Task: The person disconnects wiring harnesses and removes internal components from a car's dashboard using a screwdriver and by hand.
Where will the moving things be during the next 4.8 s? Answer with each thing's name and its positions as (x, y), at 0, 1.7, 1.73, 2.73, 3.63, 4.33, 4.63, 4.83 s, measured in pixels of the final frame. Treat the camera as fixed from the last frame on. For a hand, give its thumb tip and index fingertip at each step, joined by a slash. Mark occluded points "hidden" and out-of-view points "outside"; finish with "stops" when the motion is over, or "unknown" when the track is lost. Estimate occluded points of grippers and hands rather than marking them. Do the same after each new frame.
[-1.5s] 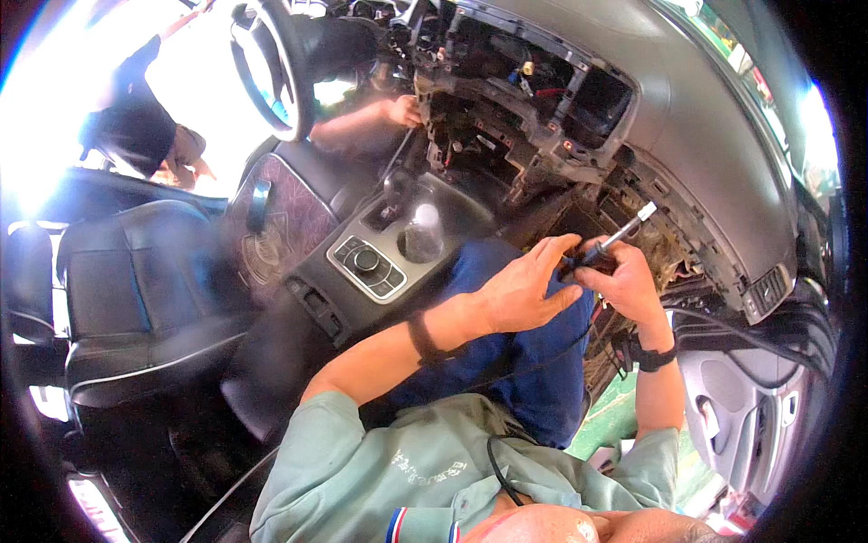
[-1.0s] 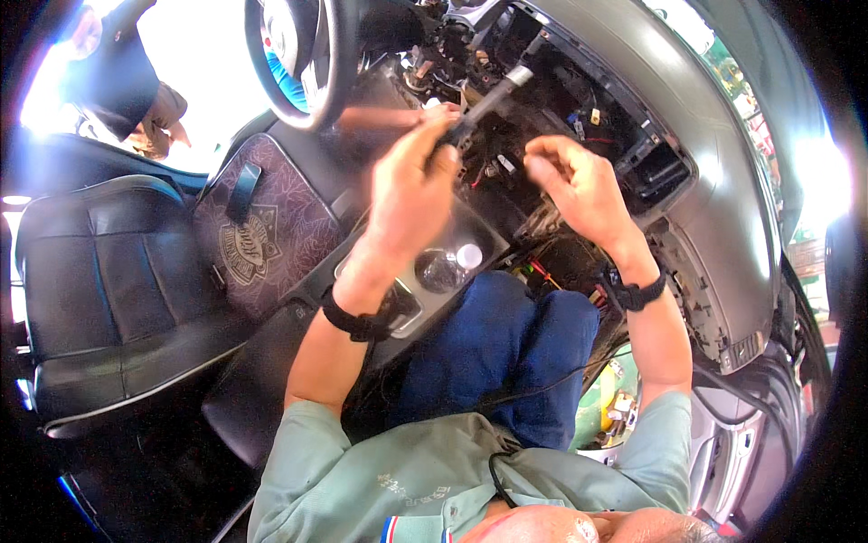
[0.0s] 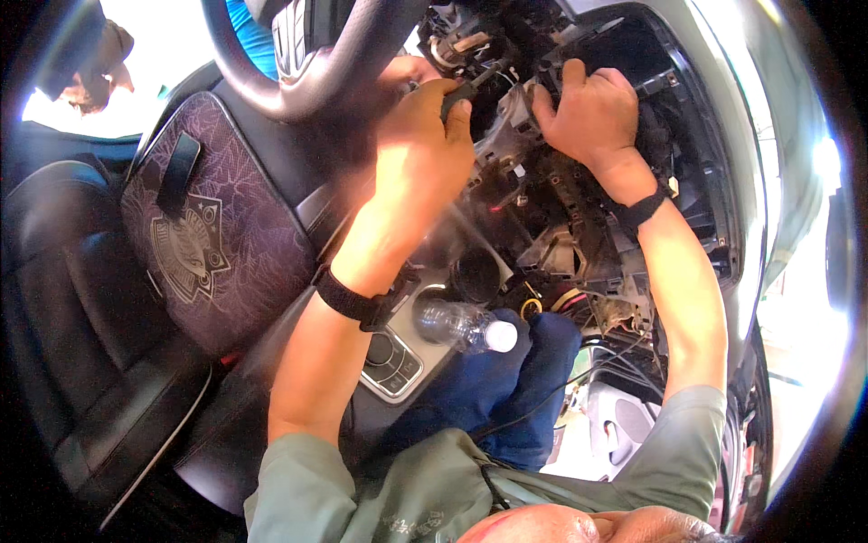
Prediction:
left hand: (464, 103)/(453, 84) (472, 100)/(468, 84) (472, 101)/(468, 85) (491, 91)/(458, 93) (457, 93)/(439, 94) (465, 75)/(449, 70) (454, 90)/(441, 94) (443, 93)/(441, 79)
right hand: (543, 86)/(574, 88) (556, 93)/(573, 85) (555, 93)/(572, 85) (525, 96)/(550, 97) (512, 95)/(521, 86) (524, 91)/(530, 84) stops

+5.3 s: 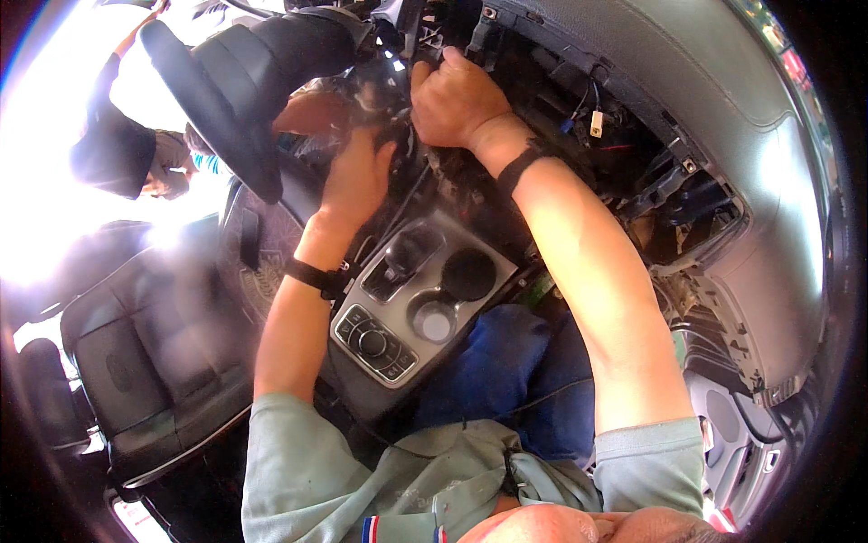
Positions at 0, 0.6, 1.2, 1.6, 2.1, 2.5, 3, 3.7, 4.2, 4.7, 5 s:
black-handled socket screwdriver: hidden hidden hidden (351, 118) (353, 121) (355, 124) (358, 127) (355, 126) (360, 134) (356, 130) (353, 128)
left hand: (387, 144)/(375, 130) (388, 133)/(373, 117) (370, 137)/(358, 120) (354, 131)/(350, 118) (359, 135)/(354, 124) (366, 132)/(350, 117) (362, 127)/(363, 125) (360, 128)/(352, 128) (344, 122)/(355, 139) (357, 127)/(346, 131) (363, 127)/(362, 129)
right hand: (425, 101)/(434, 90) (420, 105)/(428, 92) (405, 117)/(416, 99) (399, 119)/(413, 96) (394, 138)/(409, 100) (395, 136)/(418, 96) (407, 115)/(419, 96) (402, 117)/(416, 96) (402, 112)/(413, 102) (403, 117)/(415, 102) (403, 123)/(419, 93)

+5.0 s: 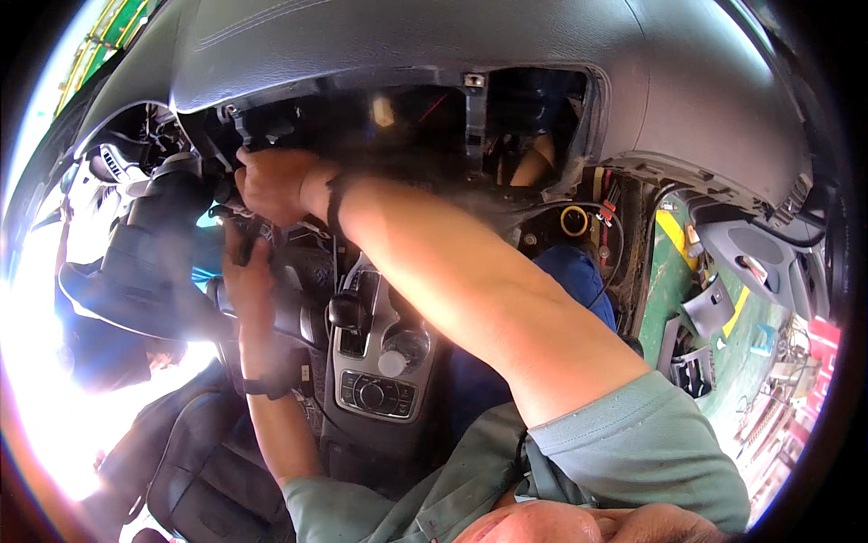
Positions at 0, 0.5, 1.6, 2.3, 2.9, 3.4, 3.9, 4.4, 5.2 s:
black-handled socket screwdriver: (245, 240) (253, 238) (241, 232) (216, 232) (230, 231) (242, 230) (249, 222) hidden hidden
left hand: (250, 235)/(254, 235) (243, 241)/(238, 224) (256, 236)/(216, 219) (254, 231)/(230, 220) (240, 221)/(234, 222) (241, 226)/(237, 219) (251, 221)/(243, 217) (278, 190)/(294, 191) (282, 183)/(284, 176)
right hand: (274, 212)/(269, 180) (272, 199)/(273, 185) (273, 186)/(274, 174) (267, 179)/(273, 162) (263, 179)/(267, 163) (262, 183)/(263, 167) (267, 177)/(268, 165) (268, 179)/(268, 166) (274, 192)/(271, 175)

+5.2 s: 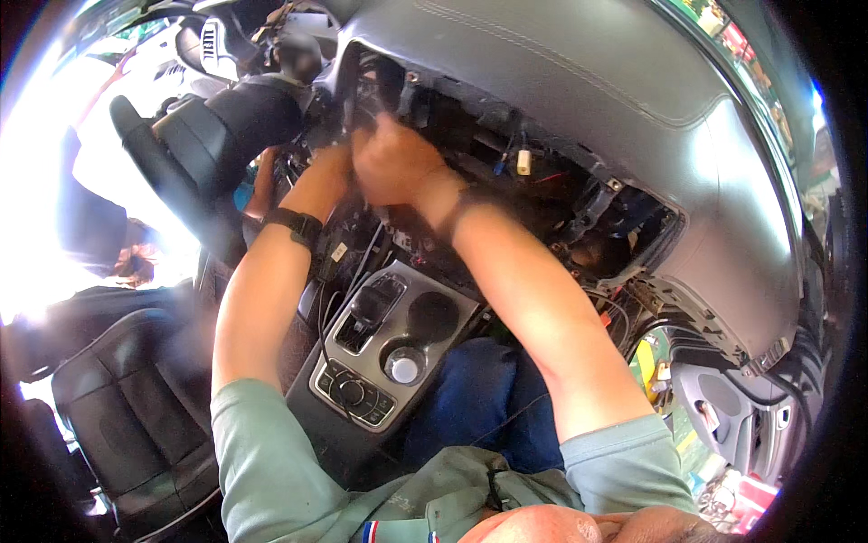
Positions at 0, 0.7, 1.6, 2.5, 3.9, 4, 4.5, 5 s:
left hand: (362, 162)/(364, 157) (360, 162)/(368, 152) (367, 153)/(373, 149) (363, 145)/(370, 143) (367, 151)/(373, 148) (366, 150)/(373, 146) (370, 148)/(379, 146) (358, 154)/(369, 156)

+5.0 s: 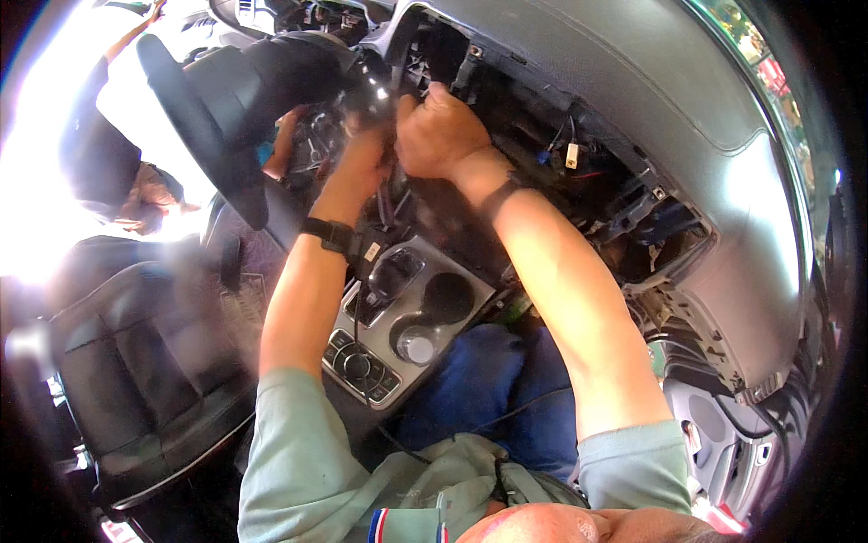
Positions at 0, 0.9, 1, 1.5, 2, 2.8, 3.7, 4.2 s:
black-handled socket screwdriver: hidden (254, 390) (285, 402) (476, 437) (525, 429) (590, 412) (357, 171) (358, 170)
left hand: (390, 124)/(400, 127) (276, 360)/(284, 336) (316, 388)/(320, 366) (517, 429)/(514, 409) (435, 415)/(447, 408) (537, 434)/(540, 395) (233, 284)/(246, 274) (248, 288)/(258, 279)
right hand: (408, 133)/(418, 124) (400, 201)/(412, 179) (392, 272)/(410, 246) (594, 381)/(581, 379) (655, 338)/(645, 330) (576, 431)/(573, 433) (347, 157)/(343, 179) (351, 159)/(354, 183)

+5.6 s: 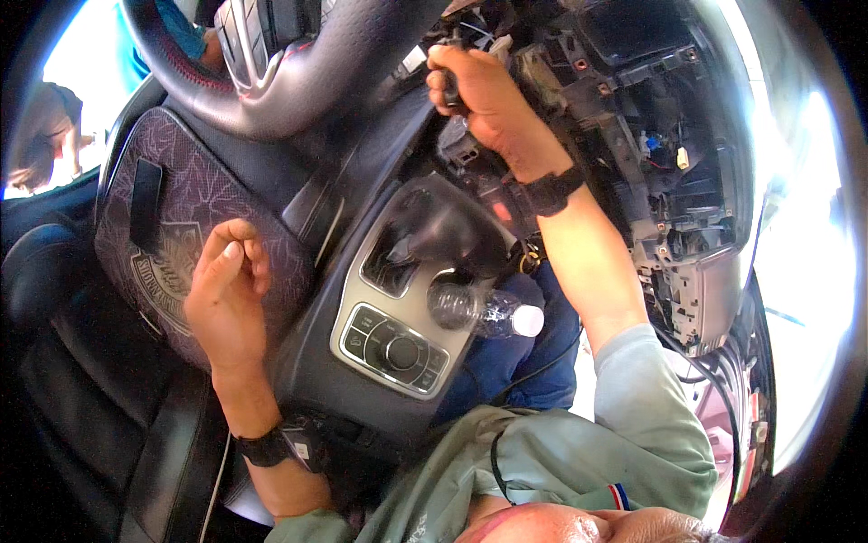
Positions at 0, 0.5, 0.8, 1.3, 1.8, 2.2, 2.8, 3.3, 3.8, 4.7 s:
black-handled socket screwdriver: (452, 68) (429, 71) (424, 78) (424, 99) (453, 46) (414, 29) (412, 33) (425, 23) (419, 81) (286, 256)
left hand: (228, 243)/(247, 228) (234, 241)/(249, 226) (235, 240)/(250, 227) (246, 253)/(254, 245) (245, 259)/(254, 250) (247, 263)/(252, 254) (258, 269)/(263, 259) (260, 277)/(272, 273) (266, 269)/(281, 267) (248, 214)/(272, 232)
right hand: (435, 54)/(431, 71) (406, 61)/(404, 91) (412, 56)/(407, 94) (408, 133)/(412, 154) (442, 33)/(430, 56) (416, 6)/(392, 27) (422, 12)/(387, 27) (448, 1)/(409, 18) (401, 79)/(391, 103) (513, 31)/(517, 7)

